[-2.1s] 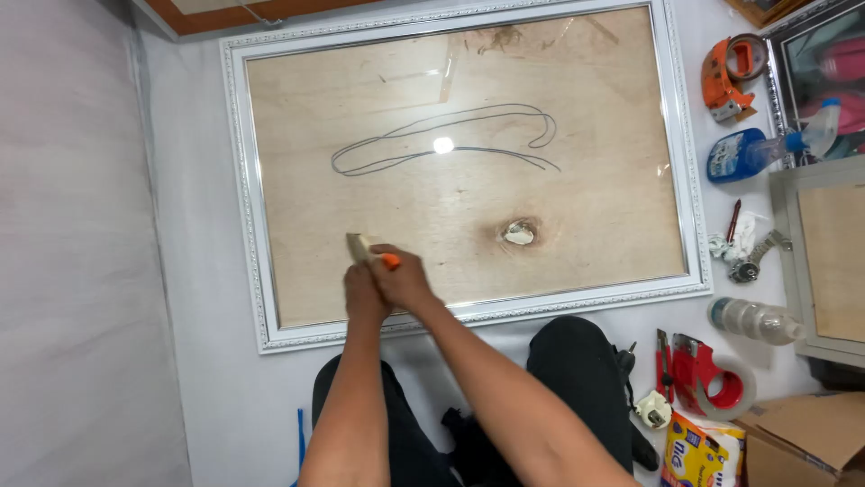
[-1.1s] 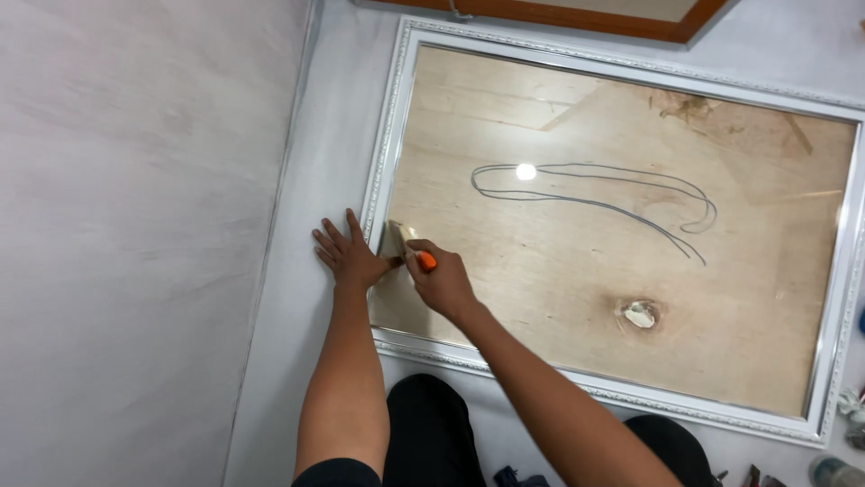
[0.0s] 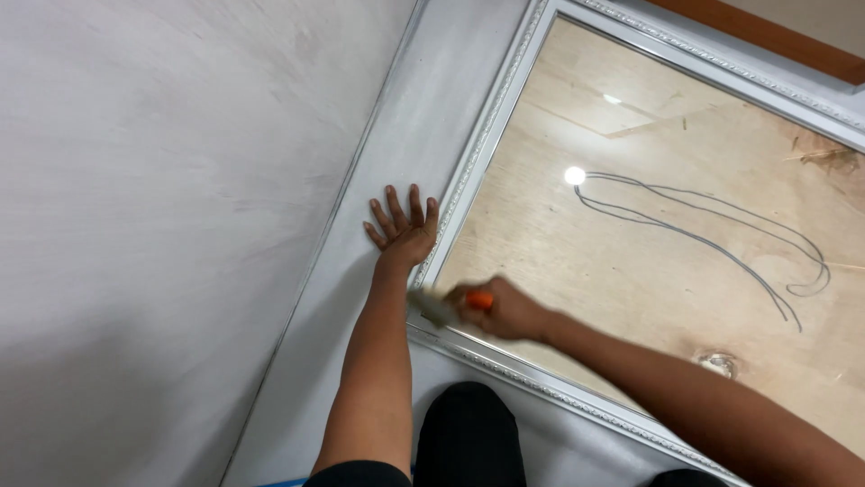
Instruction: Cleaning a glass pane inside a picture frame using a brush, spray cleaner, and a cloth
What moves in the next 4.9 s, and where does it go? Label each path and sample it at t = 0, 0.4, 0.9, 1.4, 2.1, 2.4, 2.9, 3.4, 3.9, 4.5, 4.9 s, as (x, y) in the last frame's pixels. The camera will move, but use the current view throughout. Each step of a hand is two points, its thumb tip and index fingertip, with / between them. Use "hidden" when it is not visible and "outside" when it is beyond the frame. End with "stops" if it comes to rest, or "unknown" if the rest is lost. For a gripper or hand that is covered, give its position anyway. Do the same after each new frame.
paintbrush with orange-tipped handle: (451, 306) (460, 282) (480, 260) outside outside (649, 379) outside (506, 318) outside (576, 227) outside
left hand: (434, 196)/(410, 187) (431, 190)/(411, 182) (446, 204)/(411, 188) (476, 241)/(414, 175) (473, 262)/(425, 209) (517, 269)/(448, 206) (512, 240)/(431, 183) (513, 227)/(425, 177) (516, 223)/(454, 169) (537, 199)/(462, 140) (528, 190)/(453, 140)
right hand: (456, 314)/(456, 315) (462, 289)/(456, 279) (484, 264)/(476, 252) outside outside (631, 394)/(638, 379) outside (491, 348)/(495, 320) outside (581, 239)/(573, 218) outside

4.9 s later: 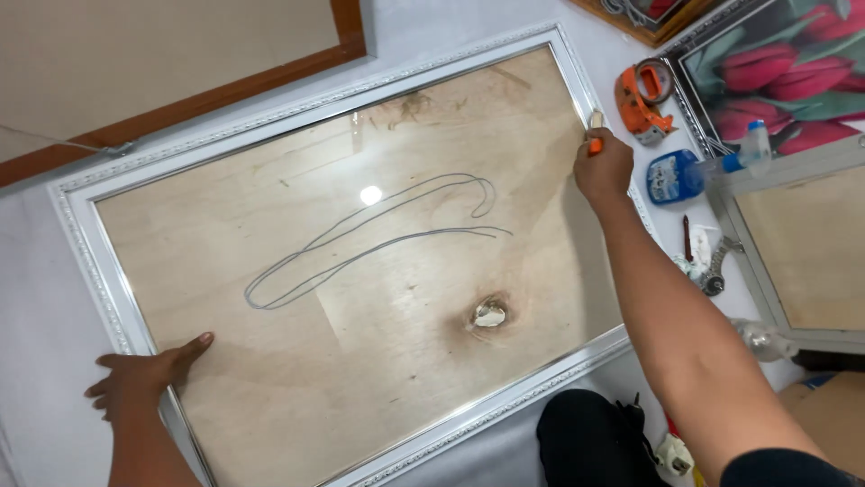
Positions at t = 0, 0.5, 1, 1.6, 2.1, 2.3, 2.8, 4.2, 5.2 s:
paintbrush with orange-tipped handle: (596, 131) (205, 349) (596, 121) (233, 279) (471, 135) (214, 262) (536, 93) (240, 202) (572, 31)
left hand: (204, 334)/(96, 365) (193, 339)/(100, 352) (194, 330)/(81, 356) (197, 330)/(84, 353) (211, 336)/(83, 313) (192, 318)/(100, 315) (189, 320)/(108, 321) (186, 333)/(99, 336) (188, 327)/(100, 328)
right hand: (592, 147)/(589, 137) (223, 364)/(206, 354) (587, 132)/(589, 122) (247, 293)/(226, 280) (462, 142)/(464, 128) (221, 298)/(204, 273) (542, 93)/(535, 79) (243, 217)/(233, 211) (579, 15)/(586, 29)

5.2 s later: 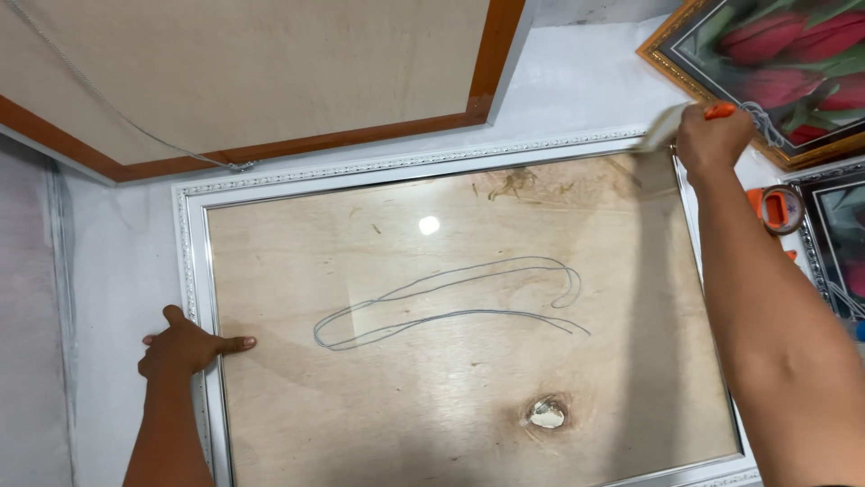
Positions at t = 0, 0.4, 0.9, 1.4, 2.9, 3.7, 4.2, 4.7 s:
paintbrush with orange-tipped handle: (685, 120) (490, 161) (362, 151) (220, 200) (296, 188) (222, 179) (229, 180) (268, 169)
left hand: (254, 339)/(181, 323) (257, 335)/(190, 316) (243, 345)/(167, 324) (250, 341)/(170, 319) (247, 359)/(171, 336) (254, 361)/(181, 336) (249, 361)/(176, 335) (247, 360)/(175, 332)
right hand: (697, 106)/(702, 121) (485, 175)/(479, 168) (360, 167)/(361, 161) (210, 191)/(214, 191) (298, 179)/(299, 180) (215, 180)/(228, 174) (230, 183)/(238, 175) (261, 172)/(263, 163)

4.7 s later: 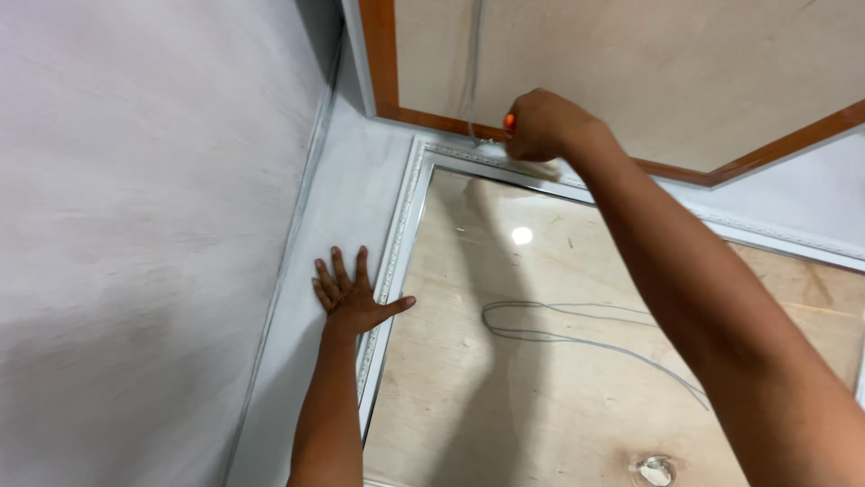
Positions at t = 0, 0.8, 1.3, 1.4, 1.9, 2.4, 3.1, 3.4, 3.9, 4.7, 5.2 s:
paintbrush with orange-tipped handle: (523, 150) (549, 153) (550, 185) (624, 204) (658, 213) outside outside outside outside outside outside
left hand: (414, 300)/(361, 247) (411, 297)/(360, 247) (402, 297)/(353, 248) (399, 295)/(351, 247) (391, 294)/(339, 247) (379, 284)/(333, 244) (361, 271)/(327, 243) (333, 256)/(318, 249) outside/(501, 433) outside outside
right hand: (520, 151)/(518, 143) (541, 153)/(544, 149) (561, 199)/(552, 187) (639, 218)/(627, 204) (673, 213)/(664, 209) outside outside outside outside outside outside

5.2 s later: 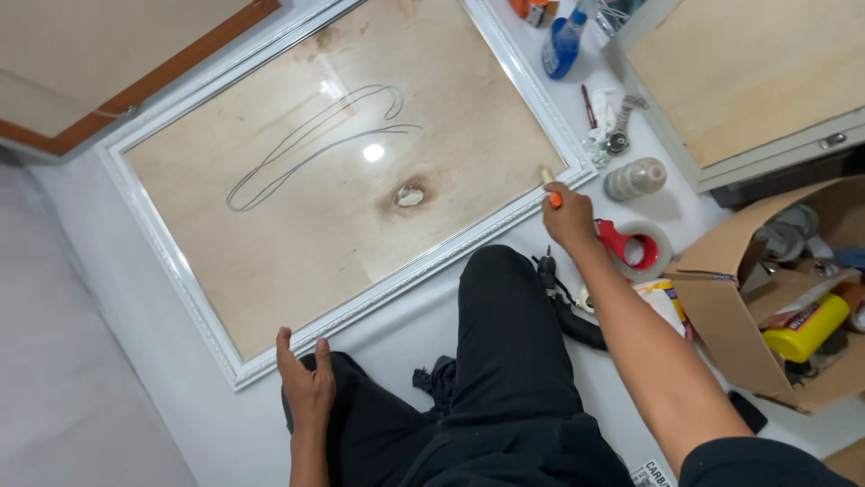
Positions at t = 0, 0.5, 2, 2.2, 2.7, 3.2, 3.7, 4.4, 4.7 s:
paintbrush with orange-tipped handle: (550, 188) (405, 263) (177, 371) (197, 385) (159, 329) (137, 233) (428, 215) (416, 245) (220, 358)
left hand: (321, 341)/(284, 332) (253, 366)/(214, 368) (293, 363)/(230, 402) (293, 350)/(231, 403) (286, 355)/(221, 408) (291, 361)/(228, 413) (269, 365)/(201, 414) (306, 306)/(276, 284) (211, 345)/(160, 362)
right hand: (548, 201)/(547, 190) (402, 278)/(400, 267) (186, 377)/(172, 369) (204, 386)/(193, 387) (163, 324)/(163, 328) (142, 247)/(147, 244) (442, 219)/(428, 206) (409, 264)/(411, 254) (224, 371)/(217, 365)

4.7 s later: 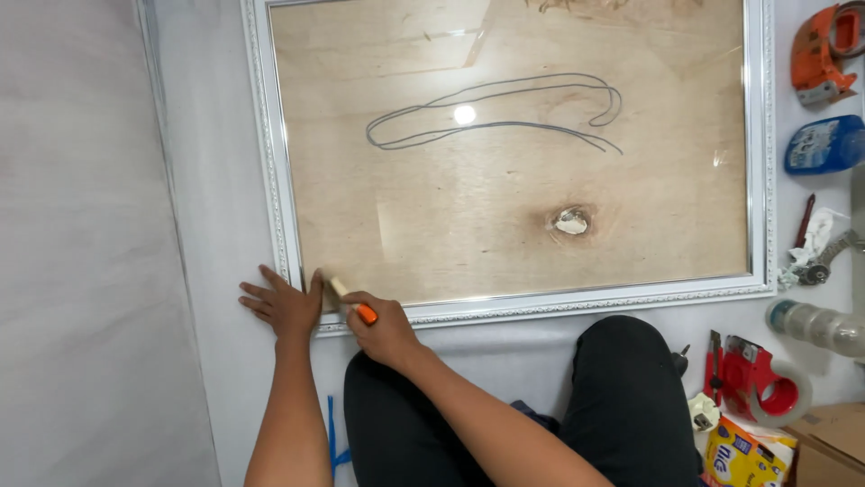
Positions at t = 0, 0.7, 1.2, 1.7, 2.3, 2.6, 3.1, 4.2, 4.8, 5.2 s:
paintbrush with orange-tipped handle: (347, 299) (626, 262) (453, 241) (524, 197) (635, 171) (689, 123) (386, 152) (676, 52) (285, 79) (786, 7)
left hand: (320, 272)/(262, 268) (330, 233)/(241, 227) (315, 214)/(229, 222) (307, 205)/(226, 207) (305, 127)/(217, 148) (310, 129)/(220, 148) (308, 107)/(217, 135) (303, 123)/(219, 150) (287, 123)/(216, 150) (297, 122)/(211, 149)
right hand: (349, 315)/(342, 306) (607, 276)/(618, 266) (455, 258)/(449, 243) (510, 216)/(513, 207) (645, 178)/(643, 168) (680, 112)/(677, 135) (399, 166)/(386, 151) (689, 52)/(682, 46) (286, 100)/(278, 89) (773, 29)/(773, 18)

